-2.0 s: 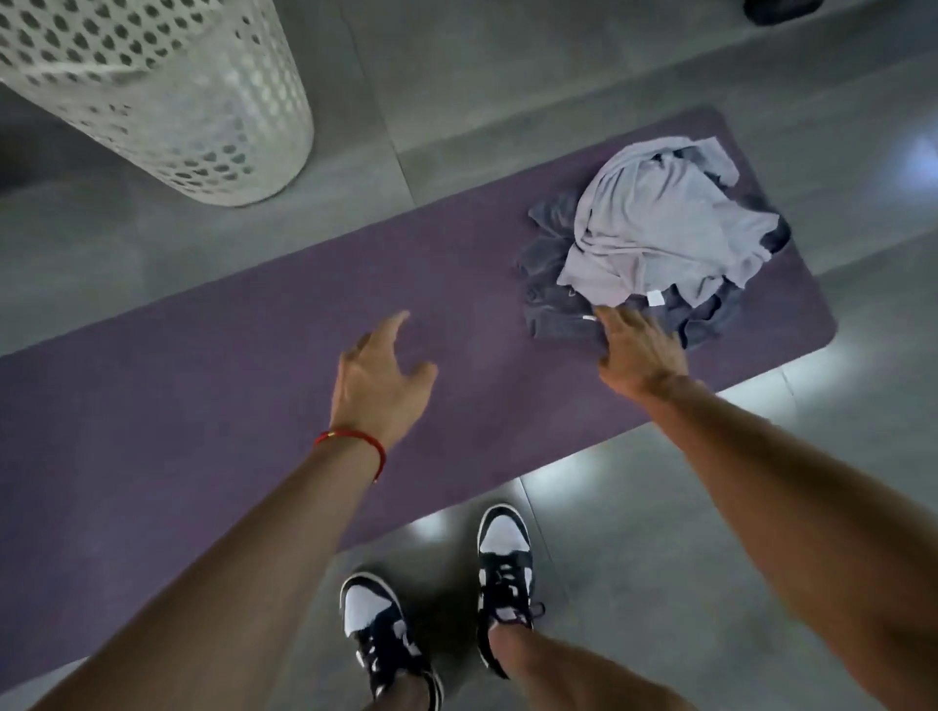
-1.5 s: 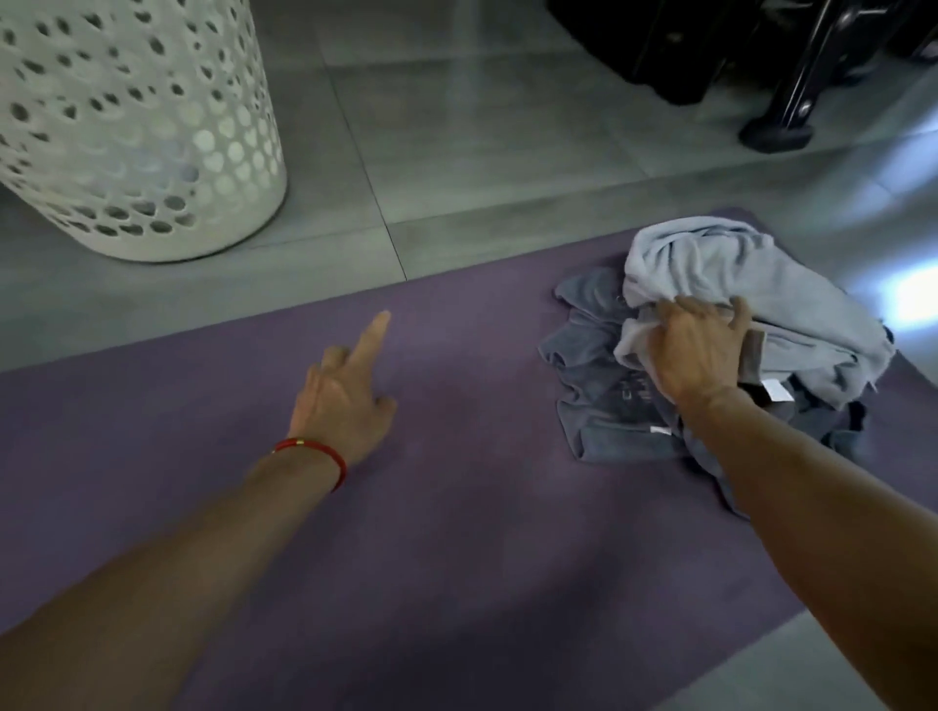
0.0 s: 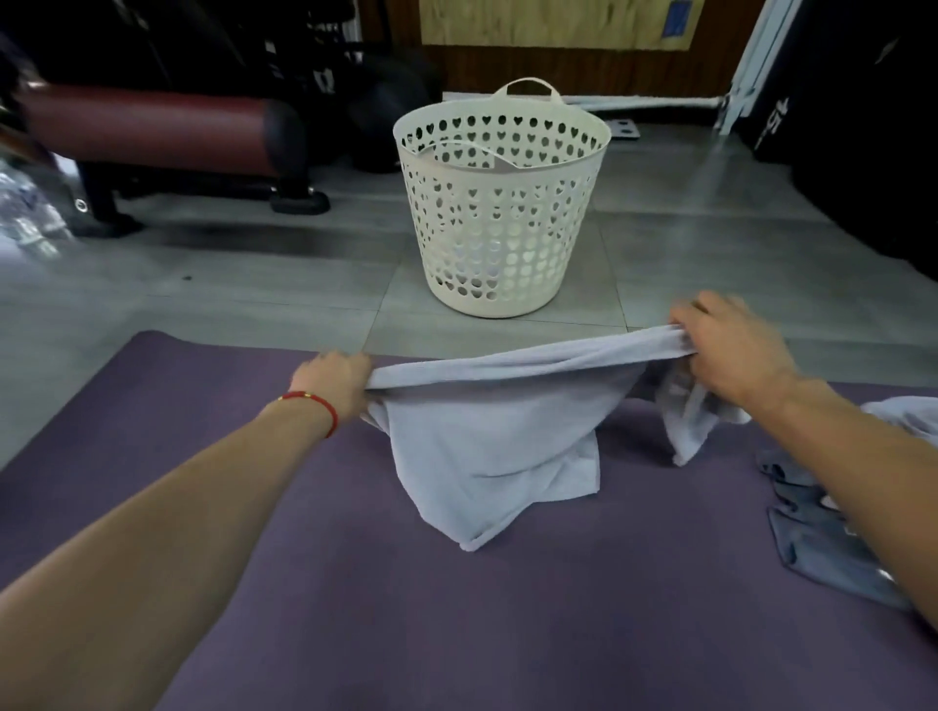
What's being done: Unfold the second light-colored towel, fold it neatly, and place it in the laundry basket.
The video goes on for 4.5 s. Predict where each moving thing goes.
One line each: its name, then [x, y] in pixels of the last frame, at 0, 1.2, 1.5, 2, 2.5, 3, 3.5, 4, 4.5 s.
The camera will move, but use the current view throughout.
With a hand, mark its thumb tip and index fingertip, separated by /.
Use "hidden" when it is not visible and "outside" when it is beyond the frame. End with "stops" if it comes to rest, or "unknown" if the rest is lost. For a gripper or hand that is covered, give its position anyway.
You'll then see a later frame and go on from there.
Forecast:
light grey towel with logo: [506, 418] [497, 489] [499, 516] [482, 496] [491, 504] [494, 508] [497, 495] [515, 522] [486, 505]
left hand: [366, 398]/[363, 386] [297, 592]/[332, 562] [256, 656]/[297, 617] [537, 578]/[567, 529] [622, 602]/[642, 543] [623, 607]/[639, 541] [628, 605]/[640, 544] [415, 547]/[418, 499] [244, 536]/[235, 504]
right hand: [704, 359]/[681, 335] [734, 608]/[698, 574] [773, 697]/[745, 670] [731, 579]/[752, 600] [712, 499]/[736, 491] [718, 422]/[730, 430] [775, 626]/[797, 615] [507, 507]/[508, 478] [332, 469]/[324, 448]

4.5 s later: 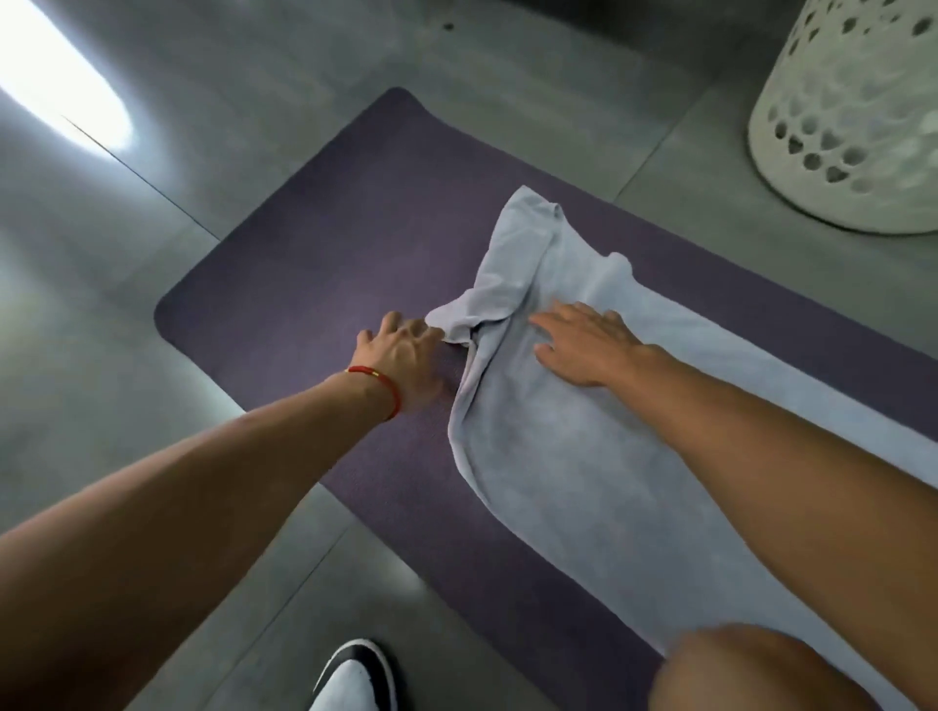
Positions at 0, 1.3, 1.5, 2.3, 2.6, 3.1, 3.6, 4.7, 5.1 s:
light grey towel with logo: [703, 484] [648, 428] [624, 427] [580, 411] [583, 418] [593, 432] [568, 412] [629, 440] [689, 479]
left hand: [440, 373]/[440, 333] [510, 206]/[492, 217] [508, 205]/[493, 221] [424, 221]/[433, 218] [444, 216]/[445, 224] [467, 174]/[472, 177] [407, 238]/[443, 228] [505, 215]/[505, 218] [736, 303]/[742, 279]
right hand: [541, 343]/[537, 312] [481, 330]/[518, 337] [469, 289]/[490, 292] [321, 331]/[333, 325] [318, 365]/[323, 342] [383, 381]/[418, 346] [285, 341]/[334, 328] [494, 385]/[506, 396] [750, 595]/[733, 600]

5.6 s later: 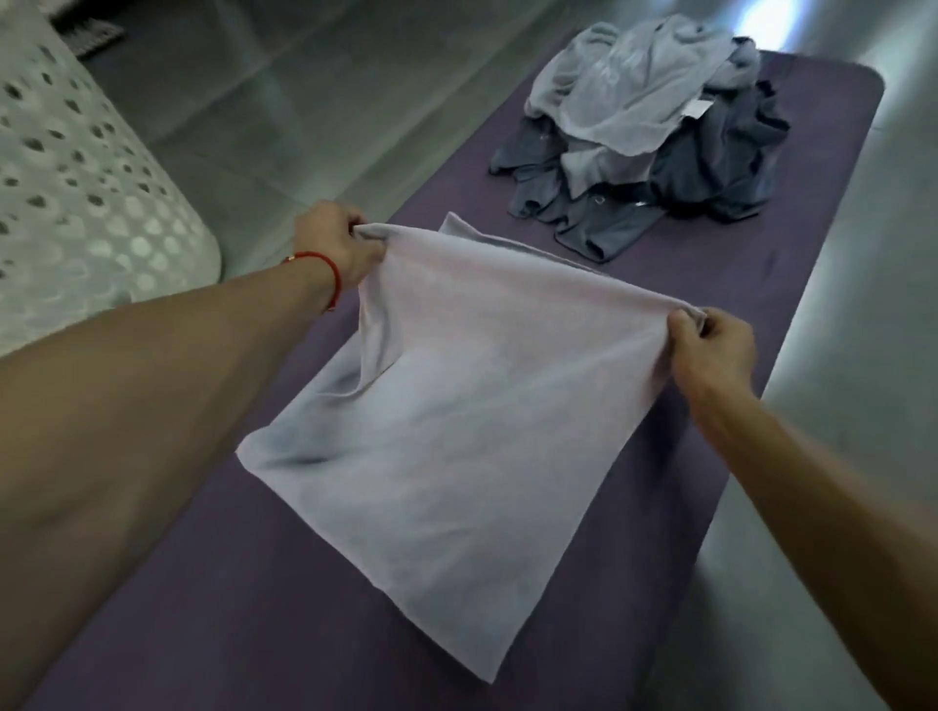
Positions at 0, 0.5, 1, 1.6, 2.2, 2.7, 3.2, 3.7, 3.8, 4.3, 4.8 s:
light grey towel with logo: [476, 410] [488, 395] [500, 396] [498, 391] [478, 367] [469, 356] [485, 361] [494, 389] [495, 386] [495, 385] [504, 392]
left hand: [367, 242]/[367, 248] [434, 221]/[433, 227] [456, 219]/[454, 227] [305, 404]/[297, 390] [478, 437]/[441, 397] [478, 446]/[442, 399] [494, 450]/[470, 412] [506, 661]/[505, 604] [501, 641]/[503, 607] [479, 639]/[489, 599] [495, 681]/[502, 628]
right hand: [684, 316]/[682, 342] [671, 309]/[679, 324] [684, 302]/[699, 308] [650, 298]/[698, 301] [564, 363]/[561, 317] [565, 369]/[561, 318] [574, 363]/[559, 314] [689, 346]/[649, 332] [693, 337]/[652, 331] [695, 312]/[672, 321] [694, 353]/[670, 329]

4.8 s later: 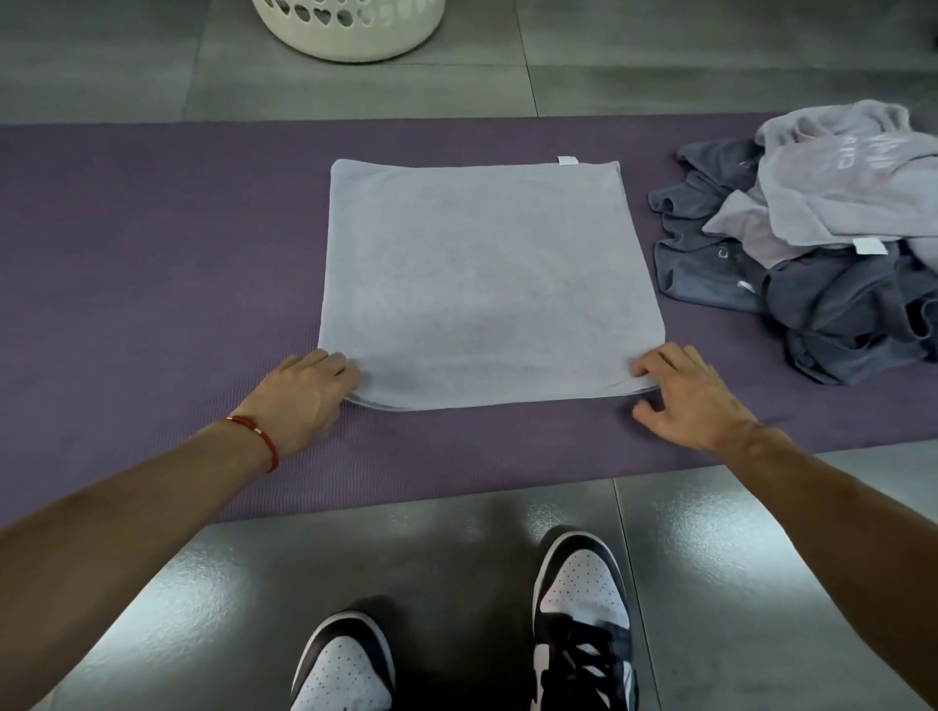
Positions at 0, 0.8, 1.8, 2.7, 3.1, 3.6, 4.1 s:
light grey towel with logo: [487, 286] [488, 306] [484, 280] [493, 276] [494, 276] [501, 309] [501, 302]
left hand: [307, 414]/[338, 396] [353, 191]/[356, 165] [417, 400]/[423, 352] [318, 405]/[350, 385] [320, 384]/[335, 382] [315, 443]/[333, 431] [321, 346]/[325, 350]
right hand: [639, 406]/[644, 377] [598, 187]/[606, 174] [640, 352]/[662, 320] [656, 354]/[661, 361] [678, 353]/[700, 349] [681, 428]/[678, 391] [695, 374]/[694, 362]

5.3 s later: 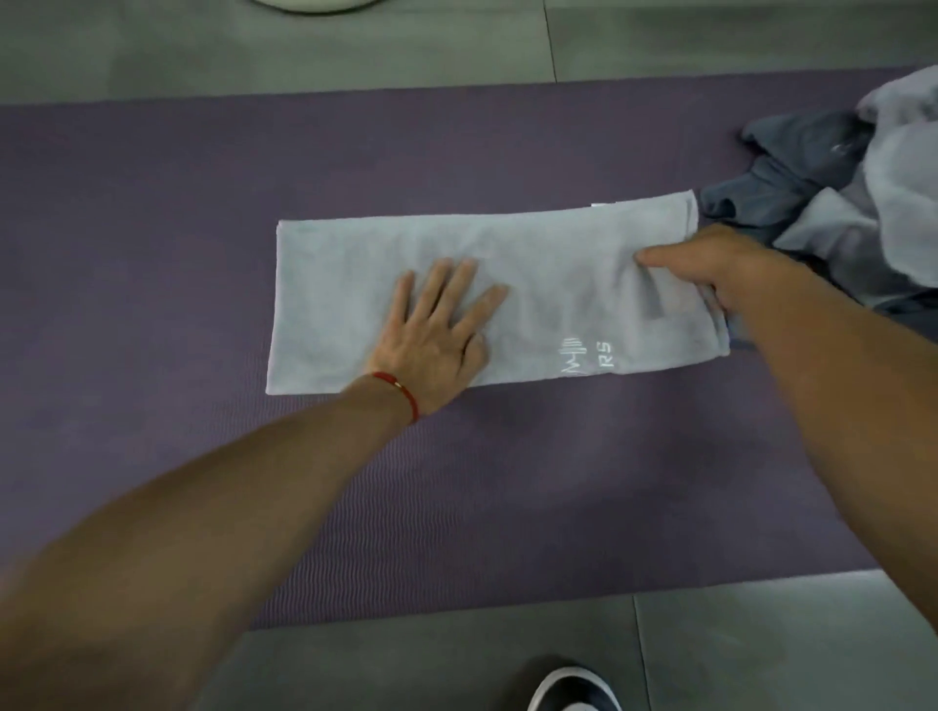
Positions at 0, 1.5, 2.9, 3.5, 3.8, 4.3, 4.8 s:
light grey towel with logo: [498, 296] [447, 294] [406, 443] [378, 363] [374, 364] [387, 370] [382, 345]
left hand: [477, 340]/[493, 290] [464, 290]/[458, 274] [342, 538]/[361, 493] [302, 375]/[307, 399] [303, 383]/[295, 387] [333, 396]/[312, 400] [291, 334]/[312, 324]
right hand: [628, 258]/[661, 262] [561, 358]/[557, 319] [530, 464]/[520, 442] [428, 293]/[448, 298] [431, 332]/[456, 283] [437, 343]/[464, 343] [439, 344]/[450, 340]

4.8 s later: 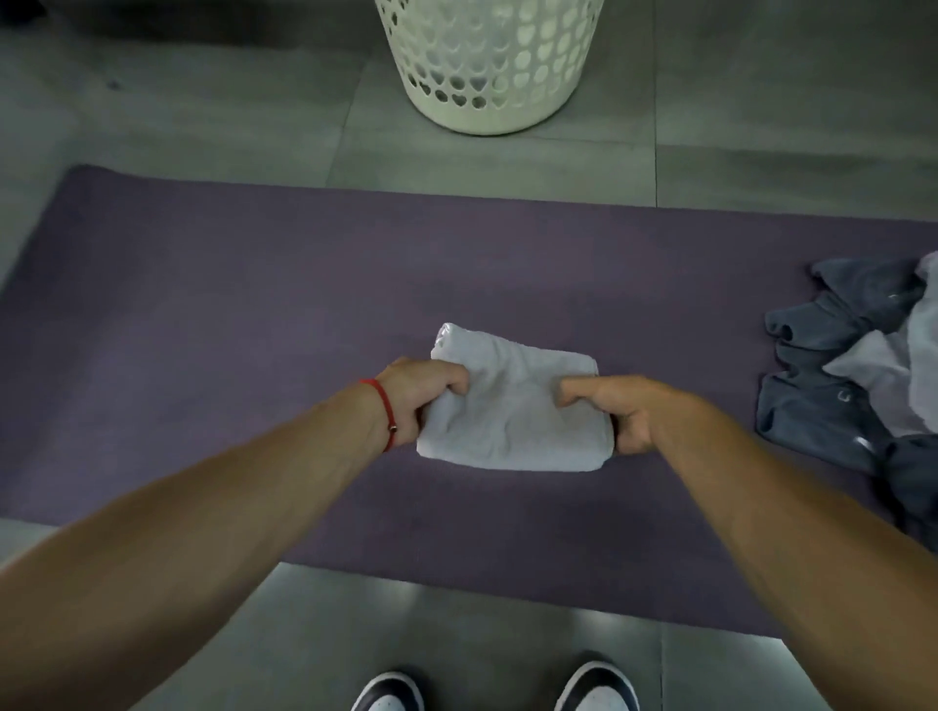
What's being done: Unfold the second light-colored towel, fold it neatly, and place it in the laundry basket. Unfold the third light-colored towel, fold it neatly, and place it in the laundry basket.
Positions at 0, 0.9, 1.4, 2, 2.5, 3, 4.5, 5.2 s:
light grey towel with logo: [513, 406] hidden outside outside [536, 69] [528, 46] outside outside

